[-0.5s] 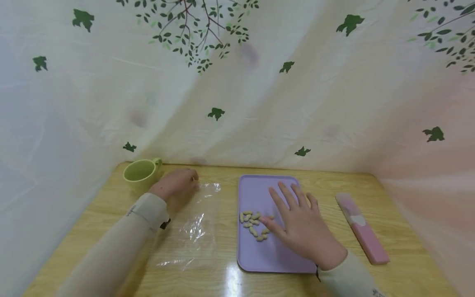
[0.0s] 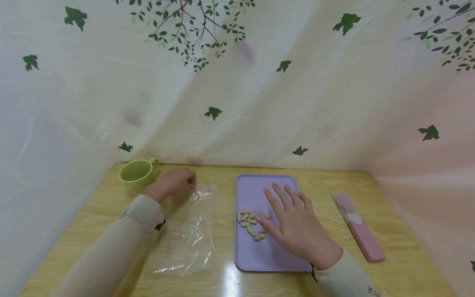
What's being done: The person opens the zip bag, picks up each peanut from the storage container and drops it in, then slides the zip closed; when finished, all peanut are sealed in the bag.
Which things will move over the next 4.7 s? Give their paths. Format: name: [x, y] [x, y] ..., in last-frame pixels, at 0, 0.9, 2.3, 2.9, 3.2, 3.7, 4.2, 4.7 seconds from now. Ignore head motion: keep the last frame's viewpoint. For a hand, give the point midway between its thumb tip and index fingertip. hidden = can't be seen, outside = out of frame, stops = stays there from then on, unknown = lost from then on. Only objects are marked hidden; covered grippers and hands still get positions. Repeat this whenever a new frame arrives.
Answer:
clear plastic zip bag: [187, 229] [202, 243] [225, 229] [222, 228] [223, 227] [224, 229] [229, 223] [229, 216]
left hand: [195, 187] [208, 200] [225, 193] [226, 196] [224, 196] [228, 199] [224, 205] [223, 217]
right hand: [262, 203] [224, 203] [235, 199] [235, 206] [237, 207] [232, 205] [240, 194] [251, 186]

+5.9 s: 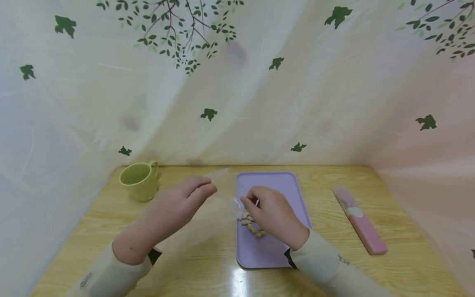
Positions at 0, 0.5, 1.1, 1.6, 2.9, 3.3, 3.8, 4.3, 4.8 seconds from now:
peanut in shell: [266, 214] [266, 214] [266, 214] [266, 214] [266, 213] [266, 208] [266, 202] [258, 197] [245, 197]
right hand: [244, 204] [243, 210] [250, 203] [269, 203] [269, 215] [271, 211] [267, 205] [259, 200] [246, 202]

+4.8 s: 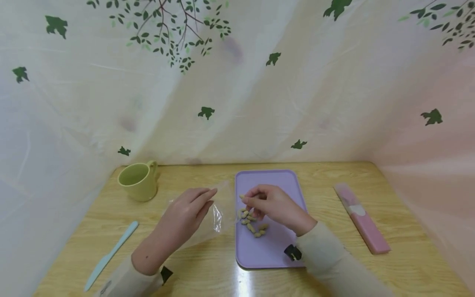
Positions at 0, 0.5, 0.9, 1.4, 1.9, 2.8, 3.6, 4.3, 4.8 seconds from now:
peanut in shell: [243, 197] [234, 202] [233, 206] [232, 212] stops
peanut in shell: [253, 212] [253, 212] [253, 212] [253, 212] [253, 212] [253, 212] [254, 212] [257, 202] [261, 196]
right hand: [244, 202] [238, 205] [242, 202] [258, 189] [259, 196] [258, 214] [257, 215] [260, 209] [263, 201]

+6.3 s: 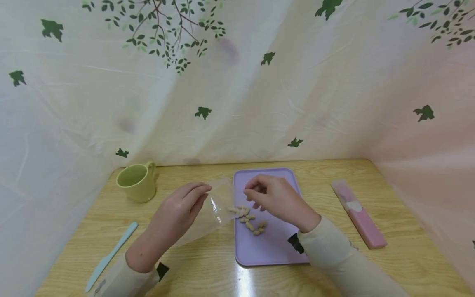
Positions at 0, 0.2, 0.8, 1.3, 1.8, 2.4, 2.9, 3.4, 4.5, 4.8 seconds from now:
peanut in shell: [246, 211] [246, 211] [246, 211] [246, 211] [245, 210] [247, 210] [251, 205] [253, 195] hidden hidden
right hand: [246, 194] [249, 193] [256, 191] [250, 206] [250, 211] [250, 212] [253, 205] [257, 194] [242, 194] [249, 189]

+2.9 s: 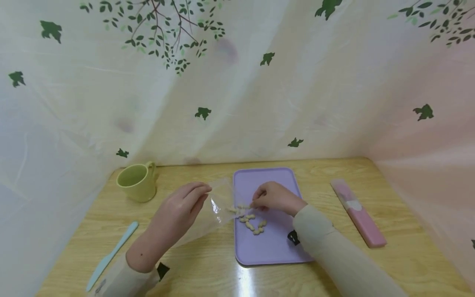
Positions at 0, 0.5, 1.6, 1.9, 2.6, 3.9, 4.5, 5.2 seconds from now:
peanut in shell: [252, 205] [253, 195] hidden hidden hidden hidden hidden hidden
peanut in shell: [242, 206] [242, 206] [242, 206] [242, 206] [242, 206] [245, 206] [246, 202] [256, 182]
right hand: [253, 205] [257, 194] [242, 194] [249, 188] [254, 186] [243, 208] [246, 202] [257, 187]

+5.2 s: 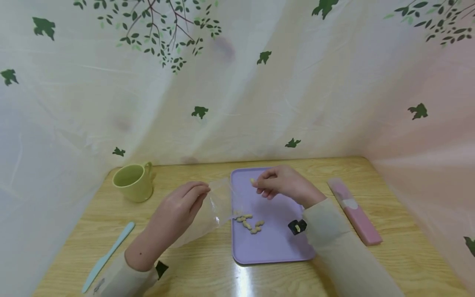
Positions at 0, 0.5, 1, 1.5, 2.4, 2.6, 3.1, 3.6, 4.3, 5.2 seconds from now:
peanut in shell: [253, 181] [240, 190] [237, 212] stops
peanut in shell: [247, 216] [247, 216] [247, 216] [247, 216] [247, 216] [247, 216] [247, 216] [247, 217] [255, 197] [241, 198]
right hand: [254, 186] [242, 195] [237, 200] [246, 187] [253, 201] [252, 208] [252, 216] [251, 220] [256, 200] [244, 200]

